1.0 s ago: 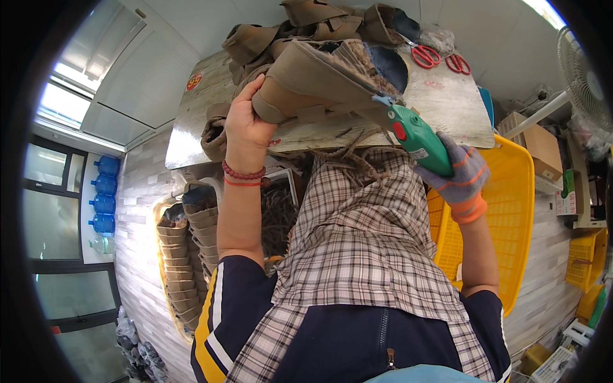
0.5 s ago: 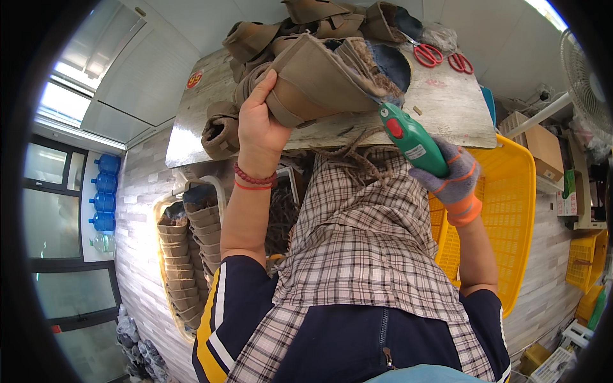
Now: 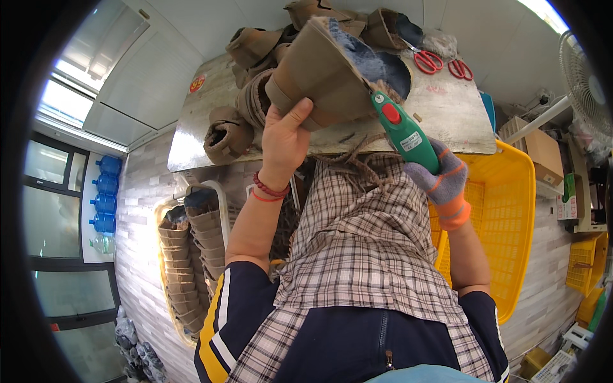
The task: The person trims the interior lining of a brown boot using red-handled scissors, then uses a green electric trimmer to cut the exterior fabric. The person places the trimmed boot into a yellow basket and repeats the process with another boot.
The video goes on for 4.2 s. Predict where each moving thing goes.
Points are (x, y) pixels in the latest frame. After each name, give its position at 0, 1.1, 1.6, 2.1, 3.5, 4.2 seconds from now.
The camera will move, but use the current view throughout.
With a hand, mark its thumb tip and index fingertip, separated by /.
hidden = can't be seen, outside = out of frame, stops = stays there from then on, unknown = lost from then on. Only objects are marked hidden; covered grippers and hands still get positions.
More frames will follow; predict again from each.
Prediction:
green electric trimmer: (406, 135) (434, 111) (442, 148) (425, 154) (406, 130) (424, 137)
brown boot upper: (330, 75) (347, 86) (200, 92) (214, 104) stops
brown boot upper: (255, 98) (255, 98) (255, 98) (238, 106) (178, 63) (318, 86)
left hand: (303, 101)/(302, 75) (322, 155)/(336, 141) (199, 106)/(194, 97) (256, 88)/(253, 85) (170, 60)/(176, 48) (259, 67)/(271, 61)
right hand: (402, 167)/(416, 140) (441, 127)/(432, 133) (444, 164)/(440, 166) (423, 174)/(426, 171) (402, 154)/(420, 132) (420, 160)/(444, 133)

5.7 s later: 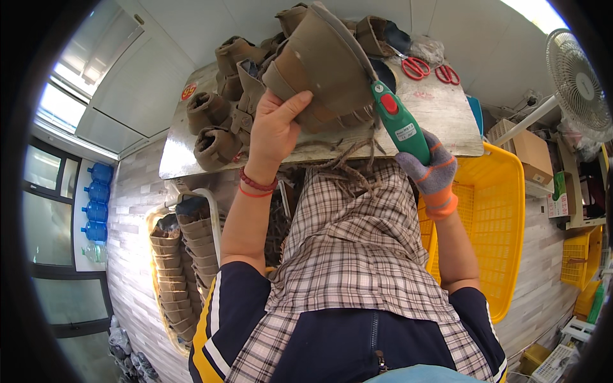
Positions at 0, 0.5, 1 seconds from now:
green electric trimmer: (400, 124) (416, 112) (445, 113)
brown boot upper: (324, 71) (341, 59) (304, 31)
left hand: (306, 94)/(306, 66) (325, 131)/(329, 126) (280, 70)/(279, 58)
right hand: (397, 157)/(410, 130) (411, 140)/(415, 130) (445, 129)/(440, 130)

